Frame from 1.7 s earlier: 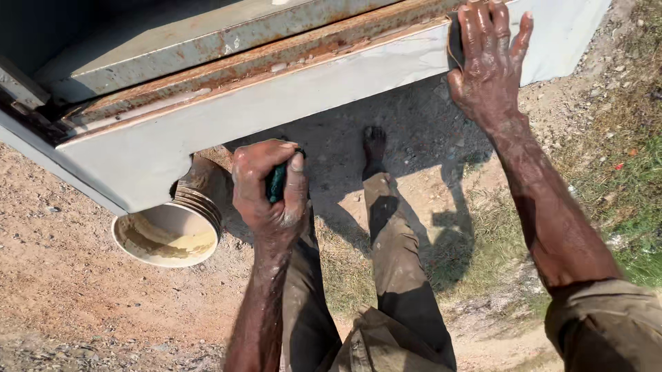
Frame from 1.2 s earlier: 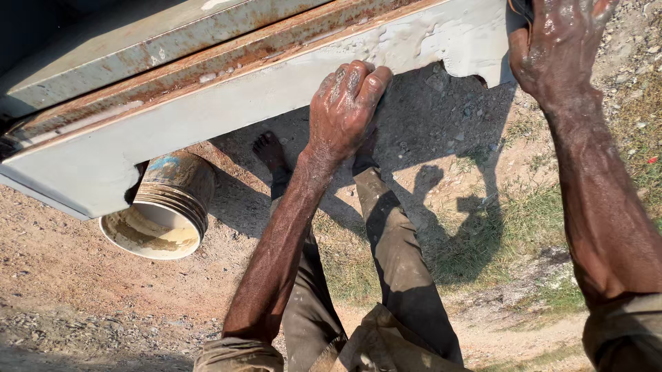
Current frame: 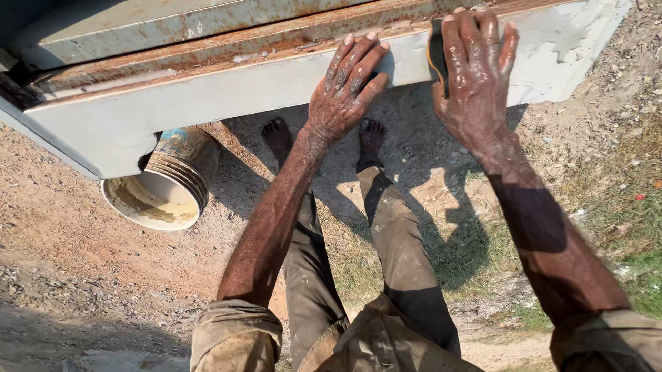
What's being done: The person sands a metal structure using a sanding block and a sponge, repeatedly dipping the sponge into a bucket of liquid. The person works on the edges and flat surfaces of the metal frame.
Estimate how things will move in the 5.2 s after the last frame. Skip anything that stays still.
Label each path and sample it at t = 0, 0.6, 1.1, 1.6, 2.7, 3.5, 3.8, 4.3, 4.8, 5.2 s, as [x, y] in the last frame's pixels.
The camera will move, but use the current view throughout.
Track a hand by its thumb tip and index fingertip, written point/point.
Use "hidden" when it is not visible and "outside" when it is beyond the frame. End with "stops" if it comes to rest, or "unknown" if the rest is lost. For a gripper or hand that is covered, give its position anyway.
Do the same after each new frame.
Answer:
dark green sponge: hidden [296, 235] [245, 238] [222, 232] [210, 142] [324, 91] [328, 84] [326, 80] [326, 80] [317, 83]
black and orange sanding block: [442, 54] [333, 76] [291, 90] [203, 98] [316, 111] [477, 81] [478, 71] [565, 67] [655, 84] [366, 75]
left hand: [381, 84]/[384, 78] [301, 233]/[295, 224] [249, 233]/[244, 224] [228, 225]/[221, 215] [223, 135]/[204, 121] [332, 81]/[334, 63] [335, 72]/[338, 52] [331, 67]/[334, 50] [331, 65]/[334, 50] [325, 68]/[326, 54]
right hand: [445, 81]/[461, 27] [343, 102]/[339, 58] [275, 104]/[262, 60] [236, 109]/[201, 79] [333, 129]/[315, 97] [495, 102]/[513, 64] [503, 97]/[526, 54] [558, 97]/[595, 55] [625, 113]/outside [379, 113]/[394, 70]

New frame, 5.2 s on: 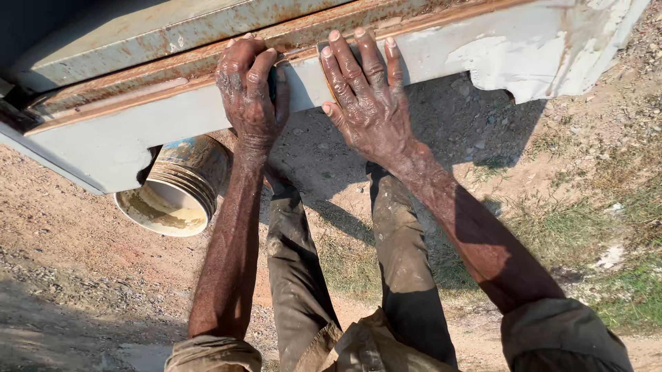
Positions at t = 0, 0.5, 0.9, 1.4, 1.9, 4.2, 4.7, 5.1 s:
dark green sponge: [273, 81] [171, 155] [217, 256] [216, 257] [82, 161] hidden hidden hidden
black and orange sanding block: [329, 64] [257, 102] [241, 105] [200, 106] [156, 107] [494, 42] outside outside
left hand: [281, 65]/[274, 49] [190, 139]/[161, 132] [225, 247]/[213, 238] [224, 251]/[213, 244] [88, 153]/[67, 146] unknown
right hand: [349, 101]/[359, 54] [294, 122]/[268, 91] [264, 122]/[239, 84] [217, 120]/[190, 85] [191, 124]/[148, 87] [511, 56]/[516, 19] [637, 16]/outside [599, 8]/outside

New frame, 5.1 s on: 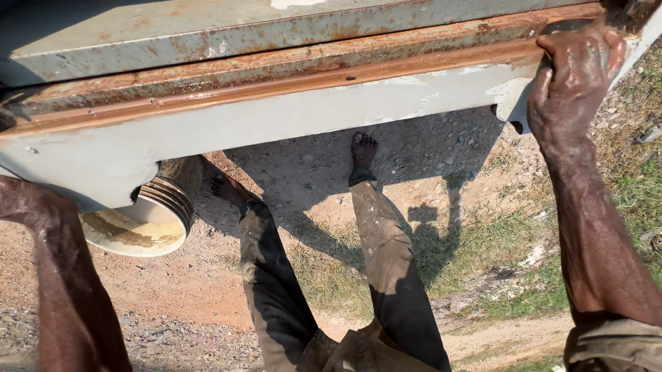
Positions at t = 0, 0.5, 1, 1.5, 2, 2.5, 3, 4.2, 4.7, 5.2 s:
dark green sponge: hidden hidden hidden [25, 160] [26, 157] [9, 158] [13, 155] hidden hidden hidden
black and orange sanding block: [564, 31] [470, 44] [537, 27] [217, 111] [119, 137] [112, 127] [161, 122] [440, 106] [537, 86] [500, 94]
right hand: [527, 68]/[514, 46] [462, 66]/[457, 51] [535, 57]/[524, 38] [232, 126]/[208, 100] [152, 156]/[99, 125] [148, 142]/[97, 114] [161, 130]/[122, 107] [456, 110]/[470, 71] [498, 101]/[531, 67] [468, 108]/[498, 71]

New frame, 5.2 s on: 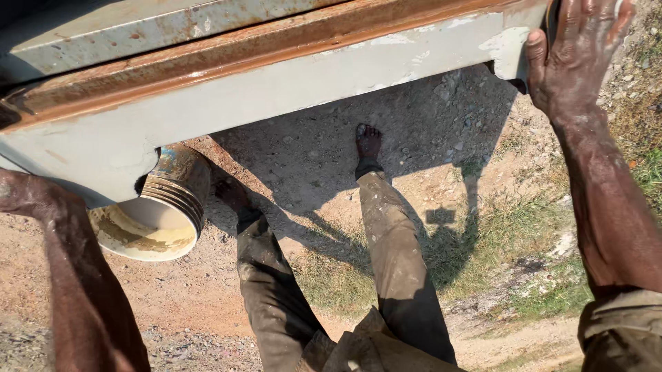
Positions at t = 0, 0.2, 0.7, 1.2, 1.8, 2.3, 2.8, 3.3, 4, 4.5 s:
dark green sponge: hidden outside [115, 136] [158, 248] [142, 249] [122, 249] hidden hidden hidden hidden
black and orange sanding block: [553, 19] [445, 27] [240, 70] [234, 94] hidden hidden [269, 204] [265, 199] [275, 199] hidden
right hand: [515, 41]/outside [433, 38]/outside [213, 85]/[222, 29] [229, 105]/[209, 74] [184, 186]/[187, 178] [225, 220]/[224, 206] [267, 205]/[265, 195] [276, 201]/[270, 188] [292, 197]/[287, 188] [311, 174]/[312, 163]

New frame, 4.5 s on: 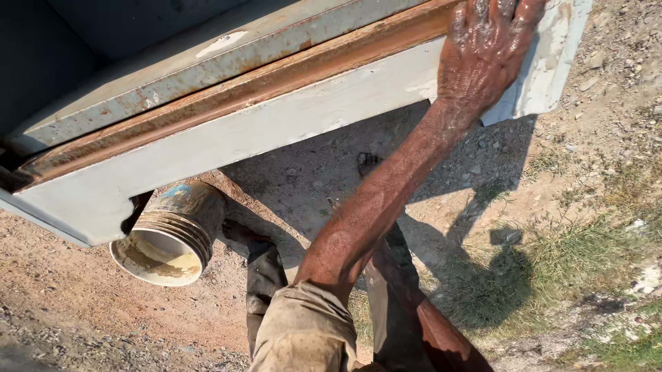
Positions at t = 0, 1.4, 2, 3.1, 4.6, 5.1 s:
dark green sponge: hidden hidden [219, 237] [187, 255] [138, 150] [125, 143]
black and orange sanding block: hidden [389, 192] [305, 199] [229, 231] [282, 103] [290, 94]
left hand: [524, 36]/outside [460, 136]/[492, 128] [223, 228]/[218, 225] [193, 248]/[194, 240] [137, 140]/[131, 133] [126, 134]/[121, 126]
right hand: [362, 214]/[362, 203] [389, 193]/[393, 182] [297, 207]/[295, 186] [221, 232]/[224, 205] [192, 115]/[206, 74] [233, 116]/[254, 79]

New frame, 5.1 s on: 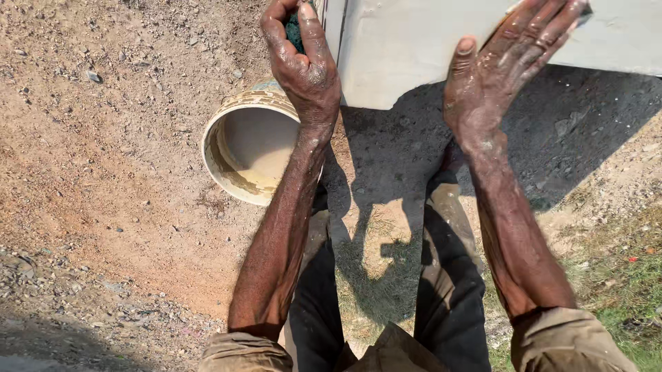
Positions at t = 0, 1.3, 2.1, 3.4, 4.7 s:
dark green sponge: [294, 31] hidden hidden [276, 14] [271, 2]
black and orange sanding block: [543, 21] [413, 68] [474, 58] [398, 57] hidden
left hand: [305, 16]/[296, 2] [321, 30]/[288, 20] [314, 37]/[272, 20] outside outside
right hand: [424, 35]/outside [381, 131]/[387, 73] [444, 87]/[485, 39] [377, 47]/[433, 46] [472, 18]/outside

